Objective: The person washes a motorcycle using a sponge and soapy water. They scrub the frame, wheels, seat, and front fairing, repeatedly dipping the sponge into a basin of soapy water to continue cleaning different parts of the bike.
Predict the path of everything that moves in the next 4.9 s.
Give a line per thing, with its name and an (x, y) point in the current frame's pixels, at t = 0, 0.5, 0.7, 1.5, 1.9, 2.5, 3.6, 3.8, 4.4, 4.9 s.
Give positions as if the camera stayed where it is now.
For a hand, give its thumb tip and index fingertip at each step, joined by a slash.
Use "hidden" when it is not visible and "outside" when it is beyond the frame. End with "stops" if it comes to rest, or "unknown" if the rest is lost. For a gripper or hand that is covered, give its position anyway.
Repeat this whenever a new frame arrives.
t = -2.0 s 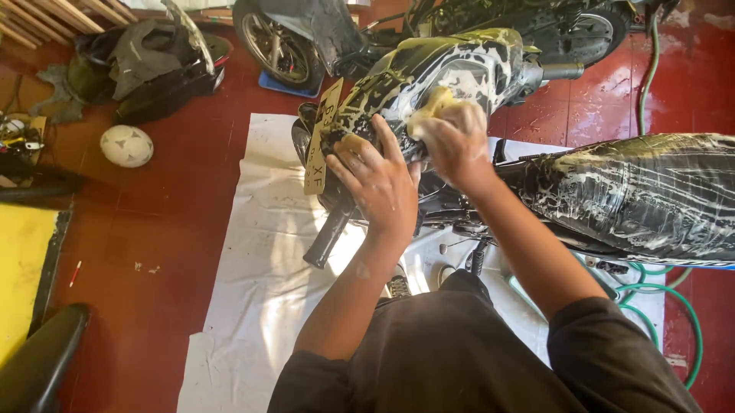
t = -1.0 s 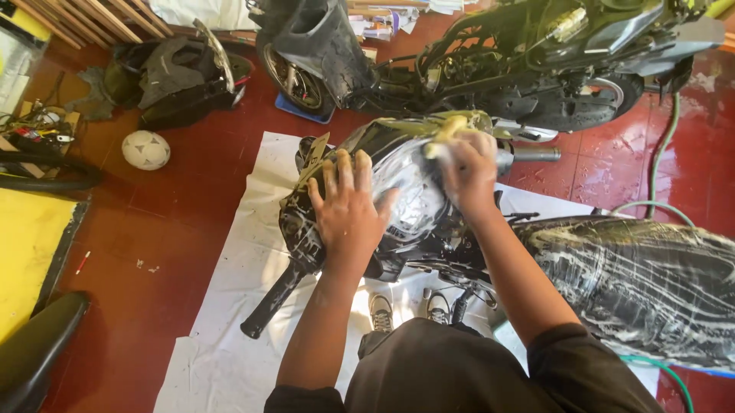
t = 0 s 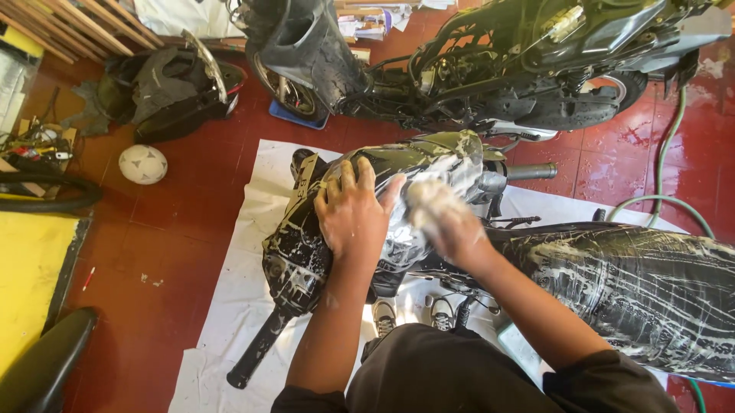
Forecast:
yellow soapy sponge: (426, 201) (445, 184) (456, 176) (446, 232) (447, 225) (446, 223) (454, 239) (457, 241) (465, 208) (490, 192)
black motorcycle handlebar with cowl: (377, 210) (380, 213) (378, 208) (382, 214) (383, 210) (393, 204) (394, 248) (394, 248) (386, 225) (372, 217)
left hand: (406, 178)/(362, 161) (406, 176)/(366, 160) (401, 171)/(361, 156) (398, 171)/(359, 156) (400, 168)/(362, 151) (360, 235)/(329, 203) (354, 317)/(329, 249) (355, 318)/(328, 254) (428, 275)/(410, 230) (449, 218)/(461, 170)
right hand: (419, 212)/(431, 191) (431, 196)/(441, 182) (444, 193)/(452, 177) (434, 232)/(443, 215) (429, 237)/(433, 224) (424, 240)/(440, 234) (439, 248)/(441, 233) (444, 248)/(451, 241) (462, 221)/(467, 215) (489, 198)/(490, 199)

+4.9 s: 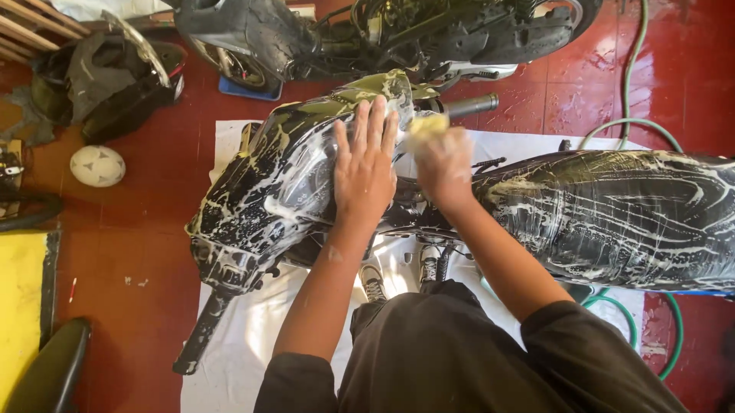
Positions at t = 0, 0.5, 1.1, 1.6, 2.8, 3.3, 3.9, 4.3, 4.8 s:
yellow soapy sponge: (427, 130) (415, 140) (420, 139) (436, 121) (423, 155) (431, 114) (422, 133) (417, 144) (397, 131)
black motorcycle handlebar with cowl: (310, 176) (303, 176) (306, 172) (306, 173) (297, 182) (297, 179) (299, 182) stops
left hand: (389, 163)/(389, 111) (380, 166)/(385, 93) (370, 152)/(386, 99) (384, 144)/(388, 100) (387, 160)/(387, 95) (387, 158)/(390, 96) (387, 158)/(392, 99) (387, 156)/(393, 100) (396, 150)/(353, 96)
right hand: (428, 137)/(427, 137) (427, 144)/(422, 138) (413, 155)/(411, 149) (433, 138)/(421, 125) (417, 162)/(420, 153) (426, 134)/(430, 121) (428, 148)/(427, 139) (428, 153)/(423, 147) (405, 142)/(401, 138)

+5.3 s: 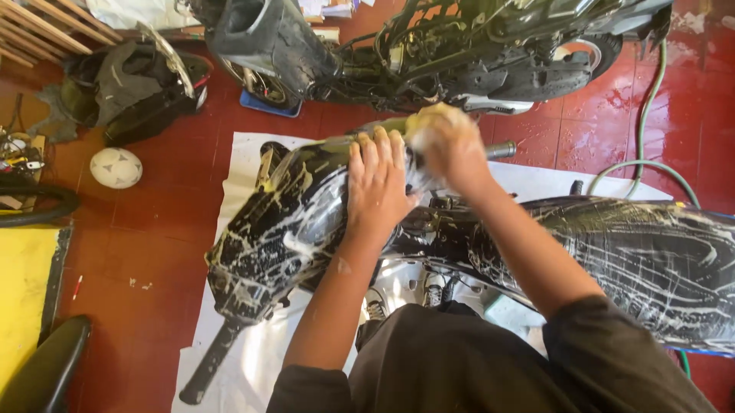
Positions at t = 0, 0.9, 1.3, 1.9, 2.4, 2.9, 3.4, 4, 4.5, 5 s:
yellow soapy sponge: (430, 122) (422, 119) (429, 117) (427, 125) (430, 143) (431, 154) (430, 150) (423, 116) (420, 112) (414, 107)
right hand: (430, 139)/(428, 118) (425, 132)/(421, 117) (433, 138)/(430, 123) (429, 147)/(426, 127) (433, 157)/(430, 137) (439, 167)/(431, 152) (440, 164)/(430, 149) (433, 131)/(425, 116) (430, 129)/(423, 114) (423, 119)/(414, 108)

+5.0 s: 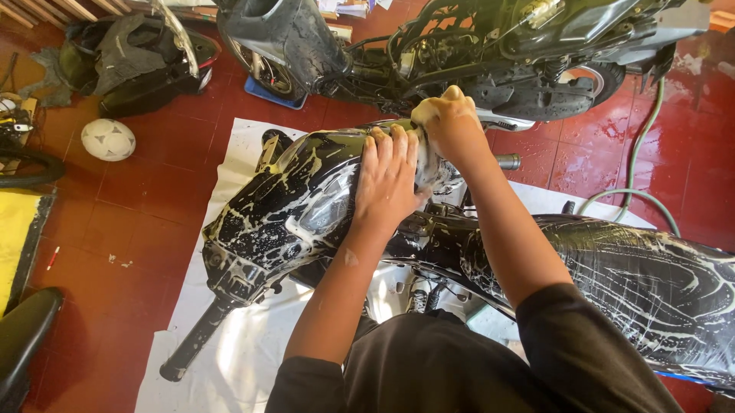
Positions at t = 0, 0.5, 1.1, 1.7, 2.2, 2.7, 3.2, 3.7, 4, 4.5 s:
yellow soapy sponge: (426, 112) (433, 115) (484, 191) (421, 124) (400, 125) (428, 134) (435, 140) (425, 138) (425, 146) (433, 157)
left hand: (426, 187)/(405, 132) (426, 190)/(411, 134) (442, 185)/(418, 125) (406, 196)/(380, 141) (412, 195)/(375, 141) (403, 190)/(375, 136) (400, 194)/(384, 138) stops
right hand: (434, 125)/(426, 114) (440, 126)/(434, 113) (481, 197)/(481, 189) (423, 139)/(420, 125) (403, 135)/(393, 125) (425, 156)/(427, 136) (429, 163)/(427, 146) (422, 159)/(421, 138) (428, 160)/(427, 147) (436, 172)/(437, 157)

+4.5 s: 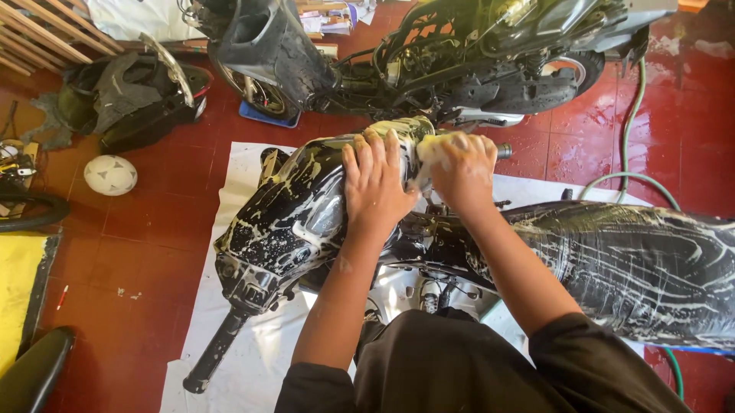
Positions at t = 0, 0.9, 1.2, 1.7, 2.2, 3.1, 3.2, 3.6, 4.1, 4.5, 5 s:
yellow soapy sponge: (433, 148) (430, 152) (431, 174) (429, 175) (433, 166) (460, 171) (444, 173) (431, 186) (445, 177) stops
left hand: (408, 185)/(388, 132) (415, 189)/(393, 134) (414, 189)/(393, 135) (414, 190)/(393, 136) (415, 189)/(393, 136) (406, 167)/(393, 136) (402, 172)/(394, 138) (396, 188)/(378, 140) (403, 188)/(385, 139) stops
right hand: (437, 162)/(436, 148) (435, 171)/(432, 155) (434, 186)/(430, 171) (430, 183)/(427, 172) (435, 176)/(435, 163) (449, 183)/(461, 169) (435, 182)/(445, 166) (421, 192)/(415, 186) (437, 179)/(431, 173) (432, 176)/(441, 179) (438, 180)/(452, 171)

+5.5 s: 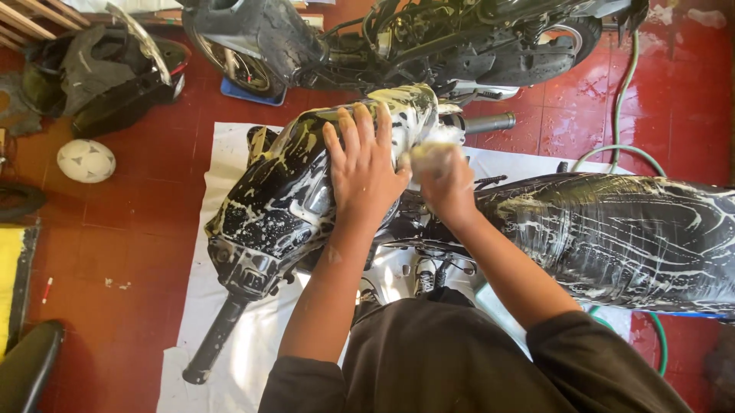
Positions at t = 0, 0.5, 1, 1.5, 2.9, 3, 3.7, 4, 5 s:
yellow soapy sponge: (432, 156) (433, 159) (426, 159) (427, 162) (425, 157) (432, 148) (423, 145) (436, 134) (398, 98)
left hand: (398, 158)/(377, 106) (401, 160)/(379, 108) (399, 159)/(379, 106) (399, 162)/(378, 109) (397, 163)/(376, 108) (396, 162)/(375, 109) (400, 167)/(375, 109) (401, 161)/(376, 110) (376, 140)/(357, 117)
right hand: (425, 156)/(439, 143) (426, 151)/(437, 148) (436, 149)/(429, 156) (427, 158)/(431, 163) (443, 151)/(427, 150) (426, 156)/(430, 149) (415, 146)/(417, 150) (440, 142)/(433, 136) (391, 108)/(388, 98)

